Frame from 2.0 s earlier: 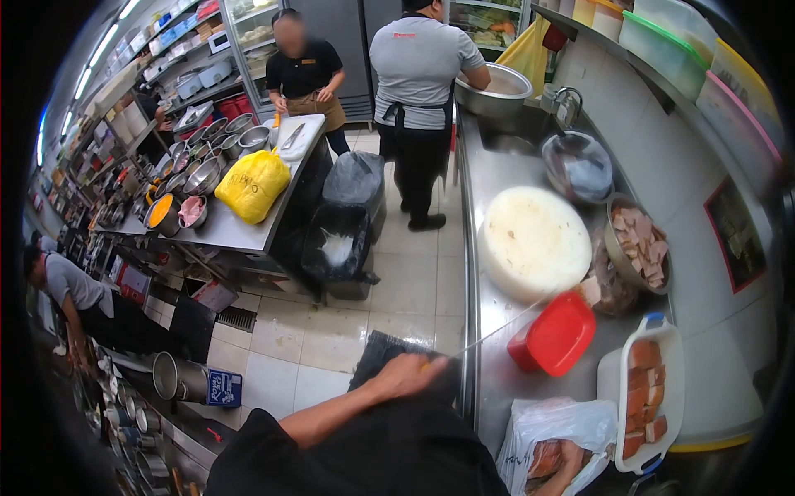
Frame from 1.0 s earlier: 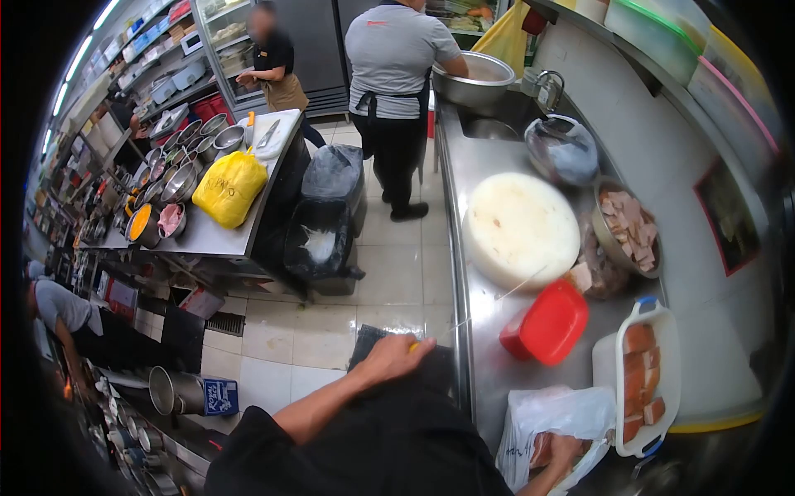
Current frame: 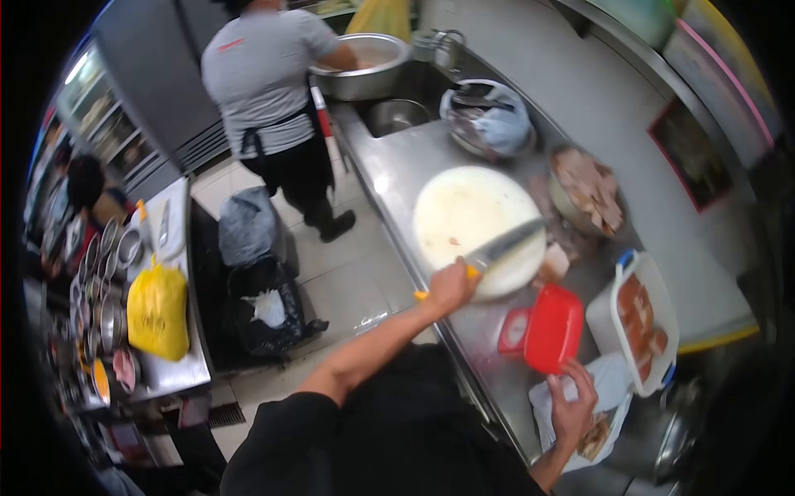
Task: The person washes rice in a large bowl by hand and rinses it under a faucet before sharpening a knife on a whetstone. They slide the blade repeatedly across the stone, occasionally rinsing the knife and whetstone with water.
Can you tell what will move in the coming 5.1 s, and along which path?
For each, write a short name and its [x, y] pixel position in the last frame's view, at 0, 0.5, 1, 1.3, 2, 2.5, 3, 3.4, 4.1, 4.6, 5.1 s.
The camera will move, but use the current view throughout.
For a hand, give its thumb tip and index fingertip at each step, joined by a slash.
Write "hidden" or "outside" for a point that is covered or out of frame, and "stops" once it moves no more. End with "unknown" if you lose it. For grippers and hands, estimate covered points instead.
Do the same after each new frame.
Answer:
large yellow-handled knife: [484, 257] [487, 252] [513, 250] stops
left hand: [481, 277]/[461, 269] [477, 266]/[460, 256] [446, 215]/[436, 206] [315, 198]/[306, 196] [345, 135]/[343, 141] [391, 99]/[389, 106] [408, 90]/[408, 102] [417, 73]/[426, 75] [419, 97]/[416, 102] [395, 123]/[391, 129] [387, 125]/[380, 134]
right hand: [551, 381]/[563, 369] [530, 320]/[540, 310] [470, 242]/[482, 233] [412, 167]/[424, 158] [418, 77]/[427, 73] [439, 69]/[452, 64] [432, 71]/[440, 70] [421, 63]/[423, 72] [429, 69]/[433, 71] [437, 58]/[439, 62] [446, 8]/[450, 2]

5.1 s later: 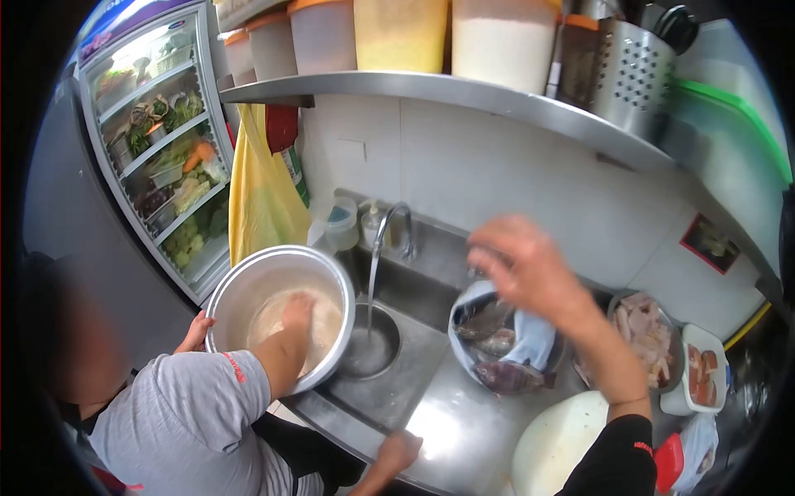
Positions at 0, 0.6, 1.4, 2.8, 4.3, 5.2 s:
gray rectangular whetstone: hidden hidden [445, 345] hidden [396, 387] [487, 428]
left hand: [419, 437]/[412, 444] [419, 471]/[412, 469] [424, 345]/[450, 341] [358, 292]/[371, 292] [393, 365]/[400, 379] outside
right hand: [476, 262]/[477, 240] [696, 161]/[686, 132] [468, 373]/[471, 353] [352, 292]/[366, 280] [396, 290]/[399, 285] [476, 437]/[500, 431]

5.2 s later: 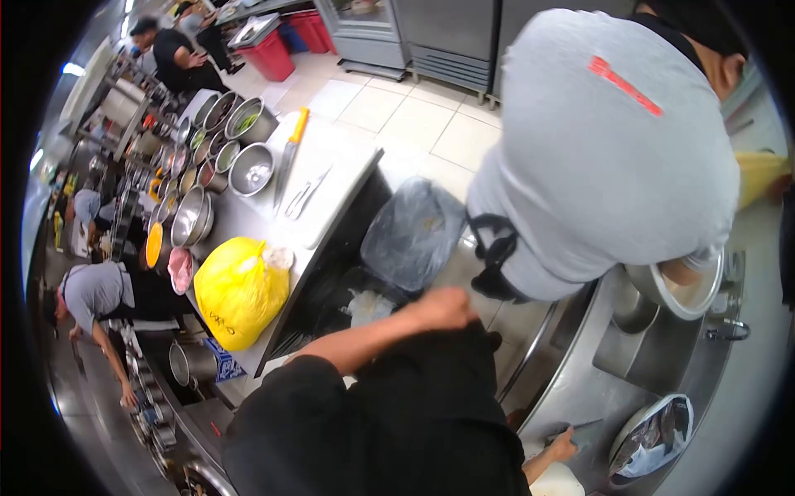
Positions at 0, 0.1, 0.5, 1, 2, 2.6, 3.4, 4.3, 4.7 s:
gray rectangular whetstone: [576, 435] [576, 433] [579, 432] [573, 435] [573, 437] [580, 446] [565, 490] outside outside
small steel knife: [308, 193] [308, 193] [314, 189] [316, 176] [570, 411] [596, 400] [602, 435] outside outside
small steel knife: [297, 198] [297, 198] [304, 192] [313, 174] [574, 411] [575, 424] stops
left hand: [475, 314]/[460, 312] [393, 252]/[382, 254] [309, 204]/[299, 191] [306, 193]/[298, 193] [566, 382]/[568, 381] [589, 381]/[595, 377] [593, 417]/[584, 414] [553, 489]/[546, 471] [540, 493]/[536, 475]
right hand: [572, 427]/[568, 444] [570, 426]/[567, 445] [572, 426]/[566, 446] [564, 432]/[563, 444] [575, 444]/[582, 449] [555, 442]/[573, 455] [544, 485]/[546, 492] [523, 493]/outside [521, 492]/outside

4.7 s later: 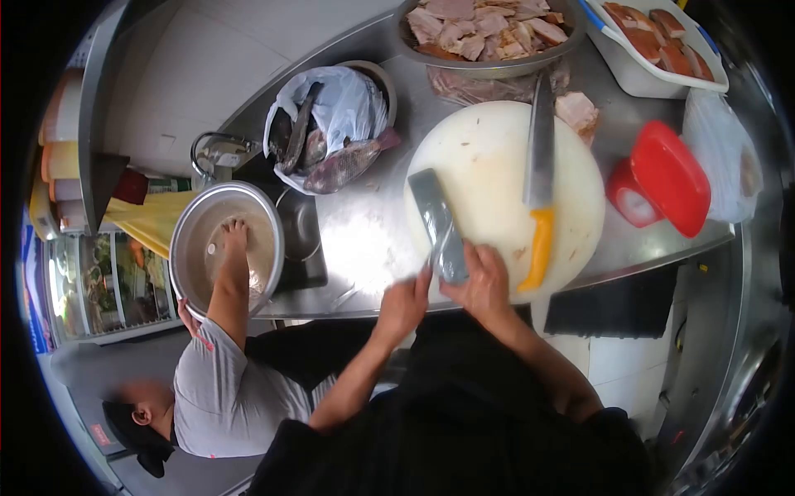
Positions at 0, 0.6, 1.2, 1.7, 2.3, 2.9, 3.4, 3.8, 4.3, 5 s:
small steel knife: [436, 253] [421, 207] [424, 207] [428, 221] [419, 200] [437, 254] [429, 217] [425, 209] [423, 208] [421, 195]
left hand: [427, 263]/[421, 275] [417, 221]/[410, 247] [420, 219]/[412, 245] [426, 236]/[416, 257] [414, 214]/[407, 243] [429, 264]/[422, 272] [423, 232]/[414, 257] [420, 223]/[410, 250] [423, 225]/[416, 248] [418, 220]/[410, 250]

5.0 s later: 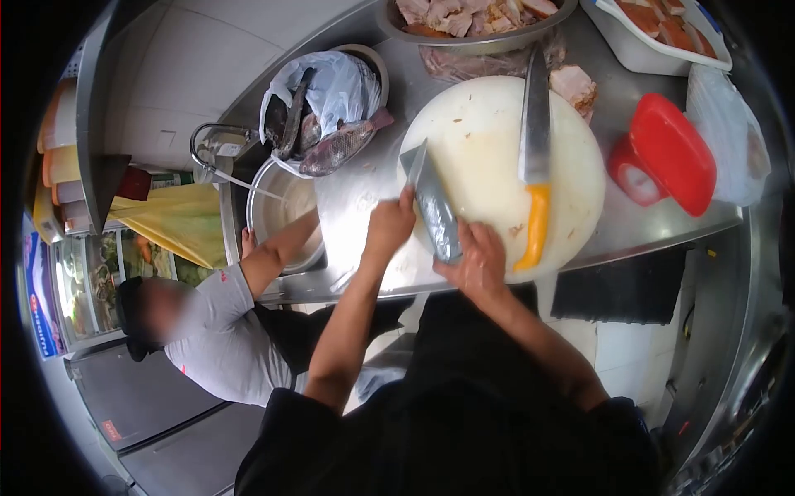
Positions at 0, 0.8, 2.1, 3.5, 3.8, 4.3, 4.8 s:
small steel knife: [414, 174] [415, 172] [405, 191] [413, 193] [419, 171] [415, 177] [407, 163]
left hand: [411, 198]/[405, 229] [411, 186]/[409, 218] [398, 209]/[388, 239] [408, 217]/[399, 236] [414, 184]/[409, 215] [410, 190]/[403, 221] [400, 180]/[394, 213]

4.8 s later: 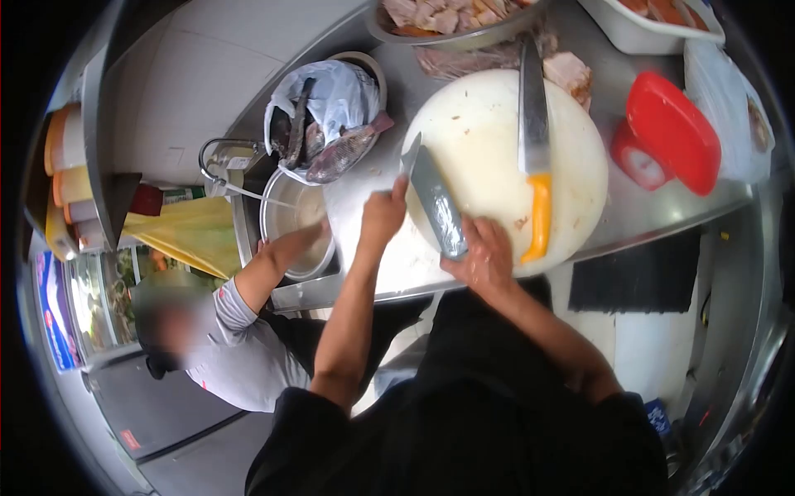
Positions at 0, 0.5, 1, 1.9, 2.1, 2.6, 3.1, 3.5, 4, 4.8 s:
small steel knife: [409, 164] [419, 194] [423, 176] [420, 182] [416, 183] [416, 233] [417, 194] [418, 195] [421, 204] [411, 172]
left hand: [403, 181]/[399, 214] [412, 215]/[407, 225] [418, 192]/[412, 215] [410, 199]/[406, 210] [413, 200]/[407, 215] [413, 252]/[408, 266] [412, 209]/[409, 232] [412, 209]/[411, 234] [412, 217]/[413, 244] [402, 177]/[406, 205]
right hand: [448, 257]/[463, 217] [448, 256]/[462, 216] [448, 255]/[460, 217] [428, 198]/[431, 158] [425, 200]/[428, 158] [419, 257]/[426, 207] [421, 214]/[428, 169] [423, 219]/[428, 174] [427, 224]/[431, 179] [417, 182]/[420, 142]

